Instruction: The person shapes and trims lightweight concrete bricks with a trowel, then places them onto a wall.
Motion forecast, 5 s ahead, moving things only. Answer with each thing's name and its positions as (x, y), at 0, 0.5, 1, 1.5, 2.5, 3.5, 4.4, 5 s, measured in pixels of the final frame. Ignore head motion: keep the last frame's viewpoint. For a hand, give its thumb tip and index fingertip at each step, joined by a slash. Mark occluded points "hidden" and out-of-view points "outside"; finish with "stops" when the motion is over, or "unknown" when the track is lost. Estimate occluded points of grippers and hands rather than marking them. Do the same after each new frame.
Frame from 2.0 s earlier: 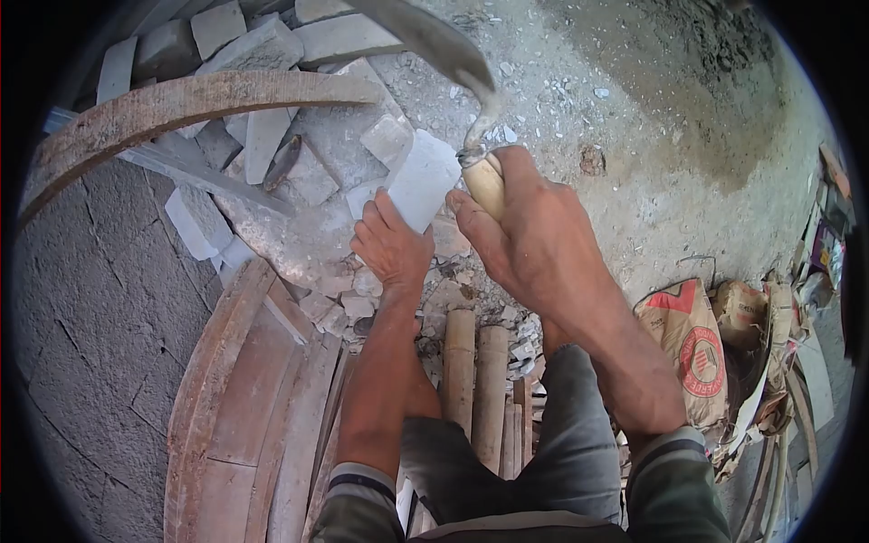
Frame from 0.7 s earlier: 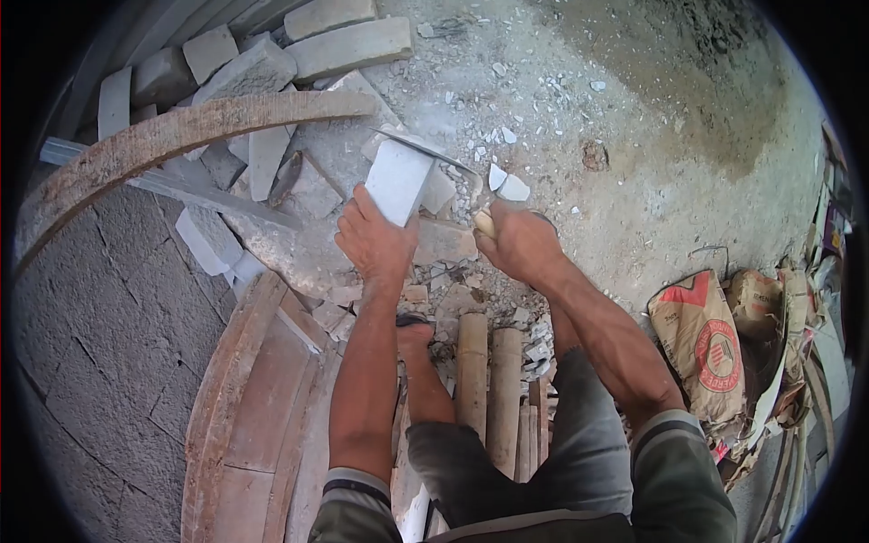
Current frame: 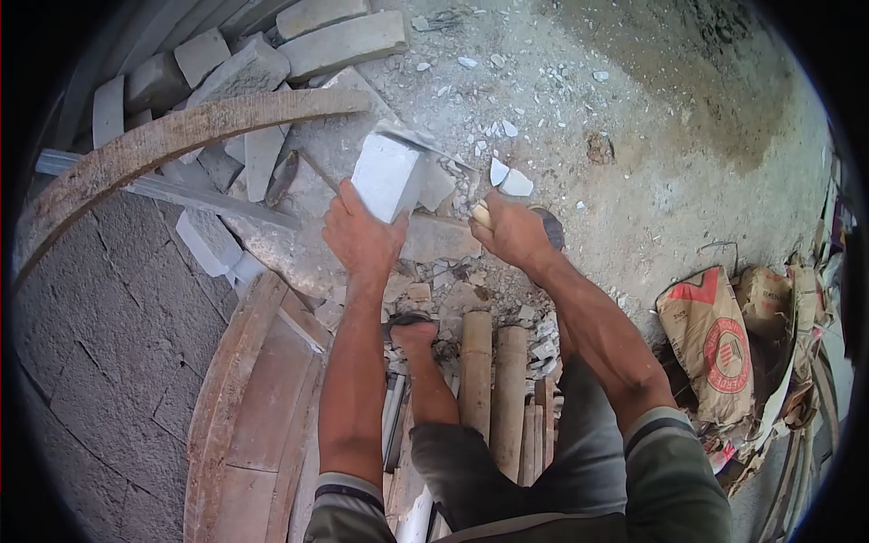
metal trowel with wooden handle: (445, 153) (457, 119) (547, 99) (483, 164) (473, 170) (466, 135) (448, 193) (414, 193)
white lightweight concrete brick: (388, 178) (395, 175) (429, 191) (432, 197) (426, 200) (392, 178) (408, 238) (406, 237)
left hand: (399, 214)/(345, 181) (405, 216)/(348, 182) (430, 232)/(390, 199) (430, 233)/(393, 198) (426, 238)/(384, 200) (393, 215)/(344, 173) (396, 243)/(361, 219) (402, 244)/(363, 219)
right hand: (469, 224)/(487, 206) (473, 212)/(498, 198) (495, 218)/(515, 200) (509, 248)/(526, 234) (510, 253)/(528, 237) (487, 228)/(505, 211) (457, 277)/(470, 256) (446, 250)/(461, 234)

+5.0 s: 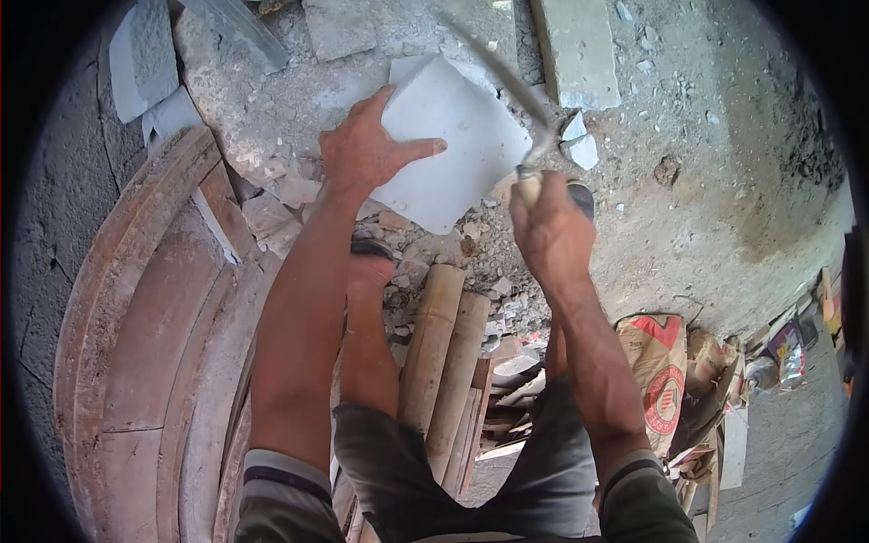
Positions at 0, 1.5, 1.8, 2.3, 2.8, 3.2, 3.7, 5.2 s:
metal trowel with wooden handle: (519, 95) (547, 136) (522, 139) (569, 113) (572, 120) (523, 137) (598, 142) (607, 131)
left hand: (441, 151)/(387, 91) (440, 151)/(390, 89) (443, 152)/(392, 91) (441, 152)/(395, 90) stops
right hand: (526, 194)/(553, 185) (546, 222)/(567, 211) (537, 227)/(553, 215) (549, 214)/(572, 203) (531, 212)/(553, 208) (535, 224)/(553, 218) (555, 234)/(574, 229) (542, 202)/(564, 203)

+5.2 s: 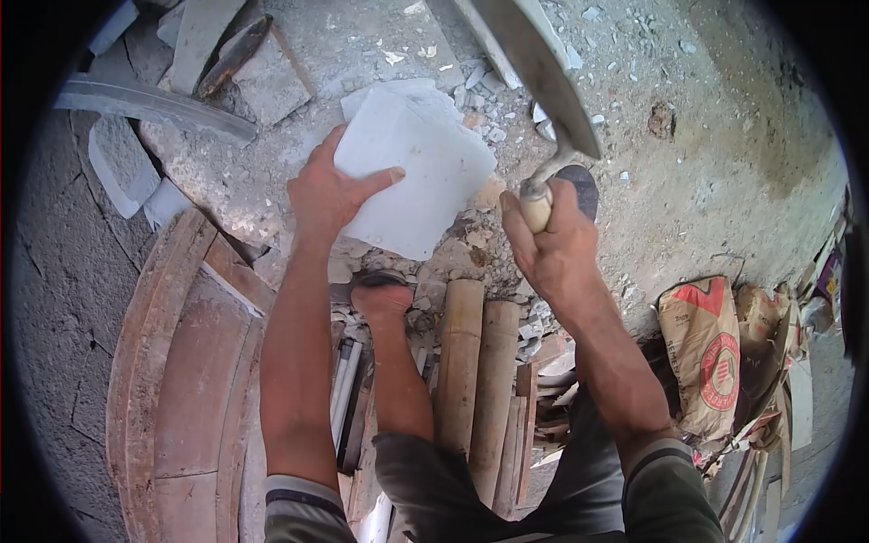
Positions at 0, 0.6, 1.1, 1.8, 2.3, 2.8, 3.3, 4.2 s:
metal trowel with wooden handle: (554, 98) (555, 105) (477, 147) (481, 139) (591, 152) (544, 104) (610, 72) (487, 102)
white lightweight concrete brick: (409, 171) (409, 175) (408, 175) (408, 176) (381, 162) (412, 143) stops
left hand: (401, 178)/(348, 130) (399, 177)/(350, 132) (398, 176)/(353, 132) (389, 175)/(359, 136) (409, 234)/(377, 197) (457, 195)/(391, 146) (458, 200)/(376, 140) (460, 194)/(374, 134)
right hand: (504, 200)/(533, 193) (529, 221)/(551, 209) (514, 212)/(533, 205) (509, 218)/(526, 206) (563, 241)/(576, 240) (533, 226)/(555, 206) (510, 196)/(540, 183) (499, 192)/(526, 185)

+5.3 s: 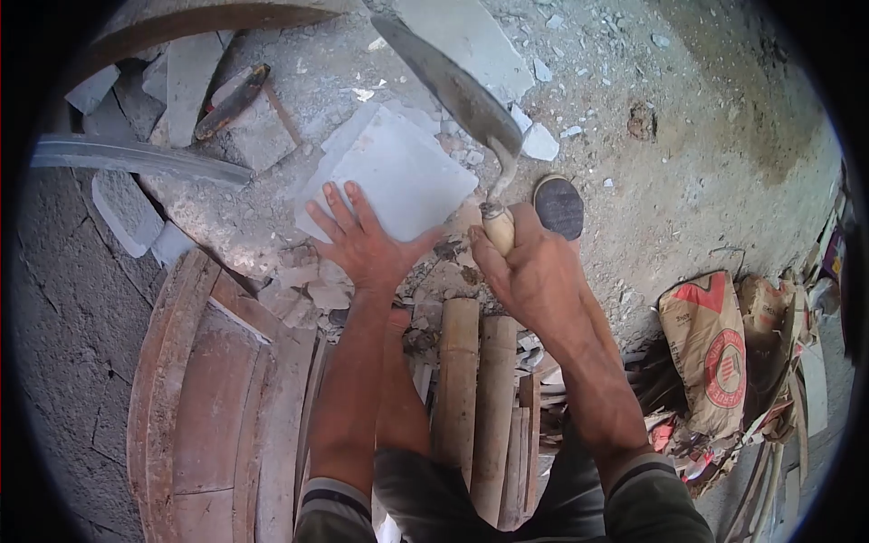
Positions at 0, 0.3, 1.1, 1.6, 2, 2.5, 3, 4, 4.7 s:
metal trowel with wooden handle: (478, 111) (464, 106) (518, 77) (443, 131) (453, 100) (449, 151) (485, 114) (501, 200) (496, 174)
right hand: (473, 244)/(503, 232) (472, 231)/(504, 218) (470, 211)/(496, 203) (456, 216)/(482, 208) (463, 228)/(487, 216) (477, 222)/(500, 218) (486, 228)/(513, 221) (498, 274)/(523, 267) (491, 260)/(512, 251)

